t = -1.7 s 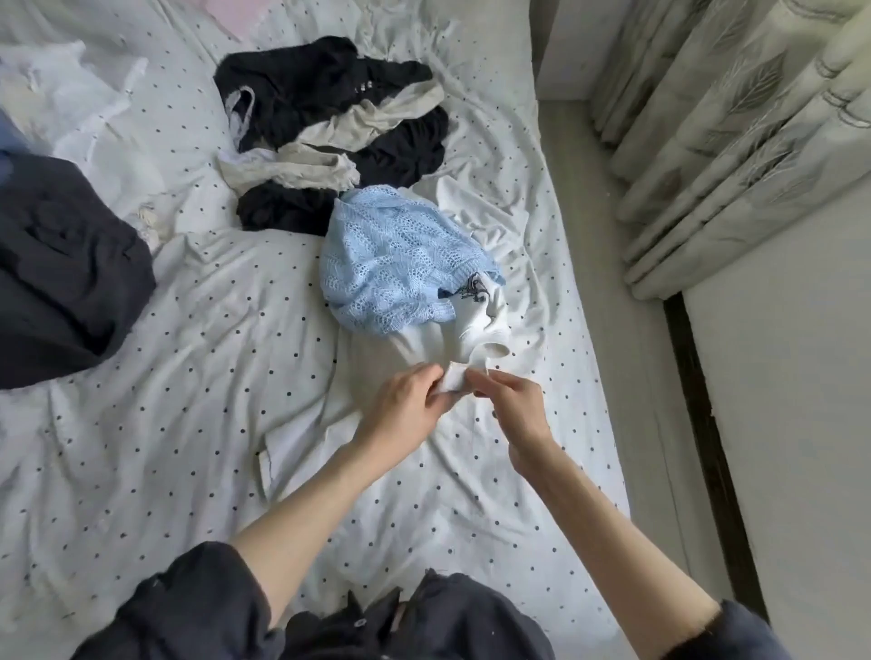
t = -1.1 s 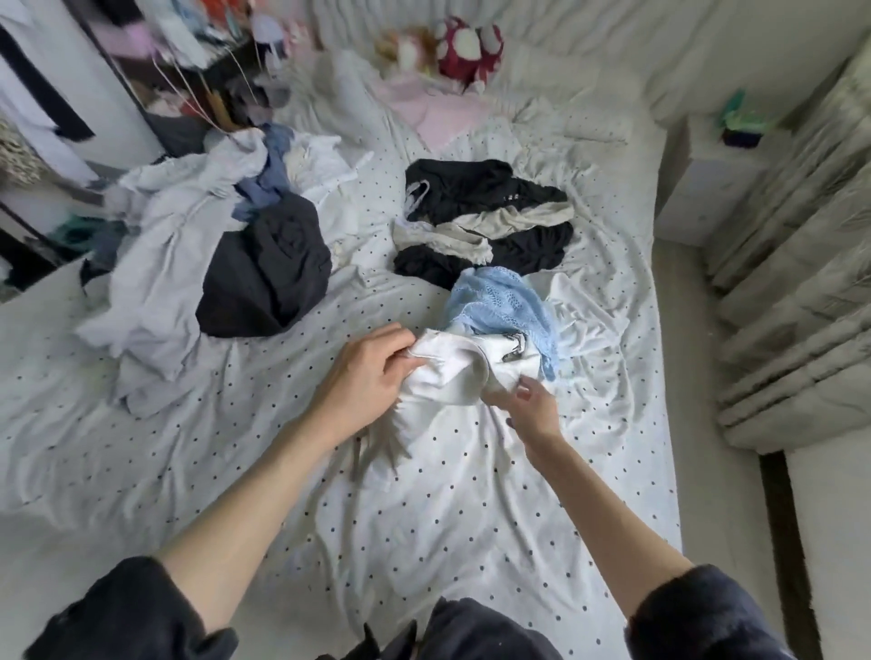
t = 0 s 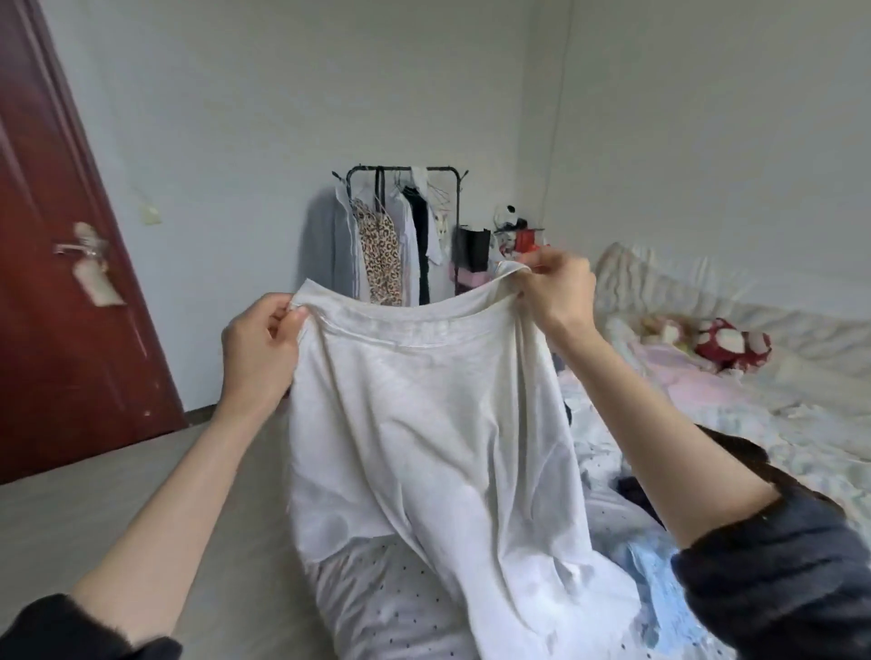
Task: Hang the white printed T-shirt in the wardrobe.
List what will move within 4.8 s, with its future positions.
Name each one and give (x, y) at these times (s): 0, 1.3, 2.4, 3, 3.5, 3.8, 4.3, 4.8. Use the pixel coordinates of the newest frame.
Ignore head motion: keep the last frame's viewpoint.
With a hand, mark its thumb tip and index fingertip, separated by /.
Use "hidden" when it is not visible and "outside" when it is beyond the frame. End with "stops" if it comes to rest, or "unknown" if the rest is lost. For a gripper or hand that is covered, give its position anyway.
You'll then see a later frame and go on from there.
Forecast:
white printed T-shirt: (449, 456) outside hidden hidden hidden hidden hidden hidden
left hand: (297, 308)/(305, 308) outside unknown
right hand: (507, 265)/(504, 265) outside unknown

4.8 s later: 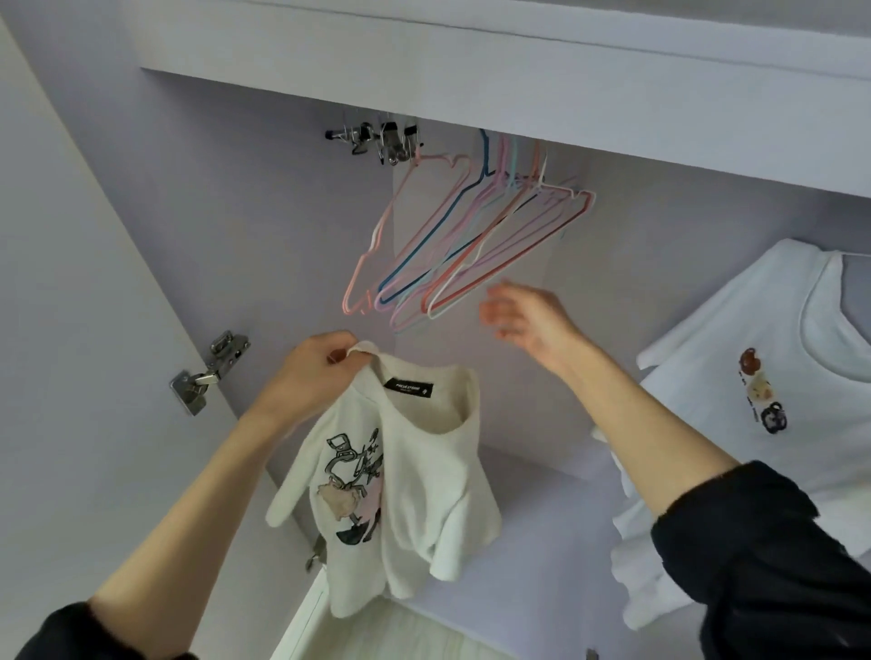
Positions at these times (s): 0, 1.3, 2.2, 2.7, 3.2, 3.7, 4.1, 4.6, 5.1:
white printed T-shirt: (395, 483) (478, 529) (480, 570) (495, 549) (480, 503) (479, 519) (507, 545) (538, 553) (546, 557)
white wire hanger: (506, 245) (617, 386) (623, 365) (522, 377) (534, 424) (523, 430) (558, 460) (531, 447) (558, 426)
left hand: (365, 348)/(353, 370) (447, 401)/(462, 407) (494, 431)/(506, 446) (483, 386)/(504, 398) (410, 344)/(428, 356) (384, 373)/(401, 372) (359, 377)/(368, 389) (445, 390)/(451, 390) (460, 400)/(470, 398)
right hand: (491, 290)/(482, 299) (628, 362)/(625, 389) (703, 407)/(706, 479) (572, 391)/(616, 452) (579, 405)/(613, 452) (567, 435)/(542, 433) (562, 454)/(562, 484) (523, 436)/(530, 462) (553, 406)/(555, 439)

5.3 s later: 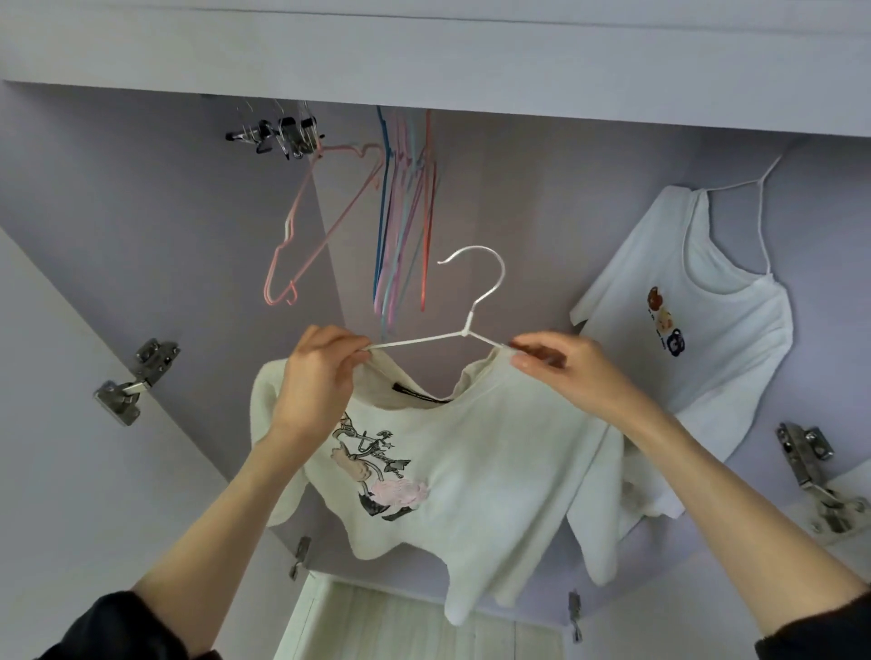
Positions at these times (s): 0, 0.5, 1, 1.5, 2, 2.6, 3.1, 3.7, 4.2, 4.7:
white printed T-shirt: (456, 469) (422, 459) (423, 466) (434, 480) (452, 484) (593, 554) (676, 521) (660, 362) (660, 368) (704, 372)
white wire hanger: (460, 354) (411, 338) (420, 348) (425, 357) (477, 368) (562, 415) (632, 339) (714, 203) (718, 208) (761, 193)
left hand: (352, 354)/(366, 348) (316, 360)/(328, 358) (326, 362)/(333, 356) (359, 367)/(367, 363) (402, 365)/(409, 360) (494, 390)/(502, 390) (601, 287)/(618, 251) (598, 191)/(698, 79) (586, 191)/(699, 80) (575, 241)/(663, 132)
right hand: (511, 358)/(507, 349) (570, 342)/(566, 345) (519, 363)/(547, 383) (529, 362)/(544, 385) (558, 388)/(547, 377) (613, 443)/(586, 439) (657, 376)/(627, 343) (696, 230)/(691, 201) (706, 234)/(699, 212) (756, 252)/(757, 212)

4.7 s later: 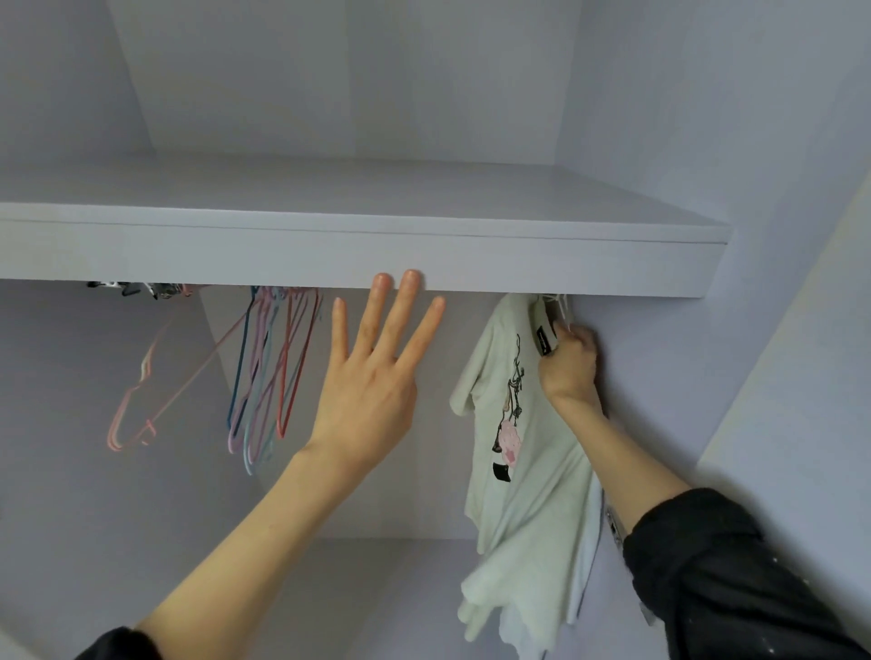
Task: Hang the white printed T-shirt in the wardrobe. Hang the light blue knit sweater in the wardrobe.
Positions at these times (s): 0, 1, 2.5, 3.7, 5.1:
white printed T-shirt: (528, 469) (524, 440) stops

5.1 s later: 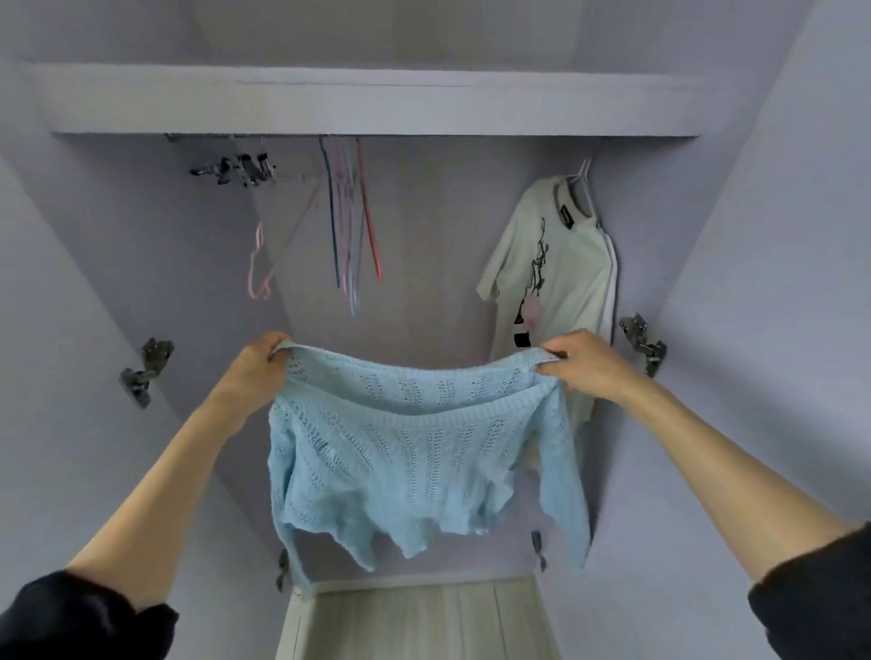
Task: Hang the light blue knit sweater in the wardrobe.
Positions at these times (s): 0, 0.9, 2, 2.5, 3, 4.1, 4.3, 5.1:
light blue knit sweater: (415, 449) (372, 366) (301, 406) (341, 396) (368, 425) (369, 415) (367, 387) (400, 407)
coral red hanger: (369, 215) (369, 215) (384, 204) (410, 228) (468, 331) (425, 283) (390, 330) (410, 338)
left hand: (280, 349)/(295, 354) (263, 330)/(273, 322) (278, 314)/(288, 312) (303, 318)/(311, 316) (336, 333)/(340, 334) (345, 321)/(348, 326) (323, 284)/(331, 287) (337, 340)/(319, 361)
right hand: (529, 369)/(549, 377) (462, 292)/(464, 291) (399, 236)/(385, 225) (422, 249)/(424, 255) (484, 303)/(477, 322) (450, 296)/(459, 320) (431, 327)/(443, 345) (392, 305)/(412, 333)

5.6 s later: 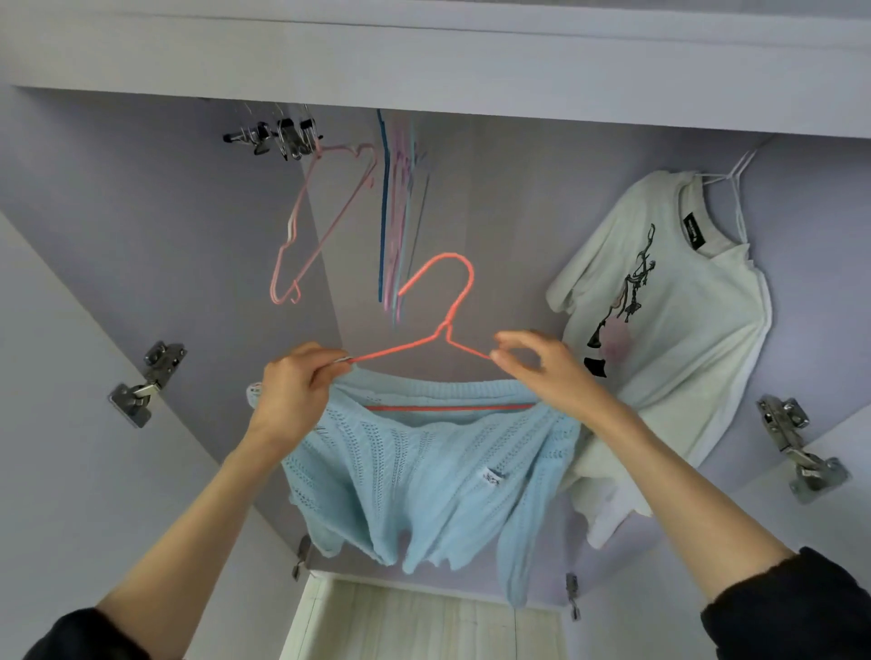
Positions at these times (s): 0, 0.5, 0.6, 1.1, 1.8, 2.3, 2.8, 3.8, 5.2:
light blue knit sweater: (422, 469) (392, 462) (393, 461) (424, 473) (453, 481) (494, 501) (598, 472) (638, 318) (642, 368)
coral red hanger: (442, 365) (423, 348) (427, 358) (435, 339) (463, 358) (525, 381) (609, 333) (697, 211) (738, 217)
left hand: (339, 360)/(349, 358) (317, 346)/(329, 346) (325, 348)/(337, 346) (332, 347)/(345, 338) (367, 352)/(380, 354) (425, 365)/(436, 356) (494, 303)/(533, 272) (508, 189)/(608, 80) (723, 597)/(771, 550)
right hand: (491, 355)/(491, 341) (526, 335)/(518, 346) (513, 315)/(499, 316) (532, 340)/(531, 350) (567, 370)/(565, 366) (558, 383)/(556, 397) (618, 376)/(592, 349) (677, 217)/(673, 190) outside

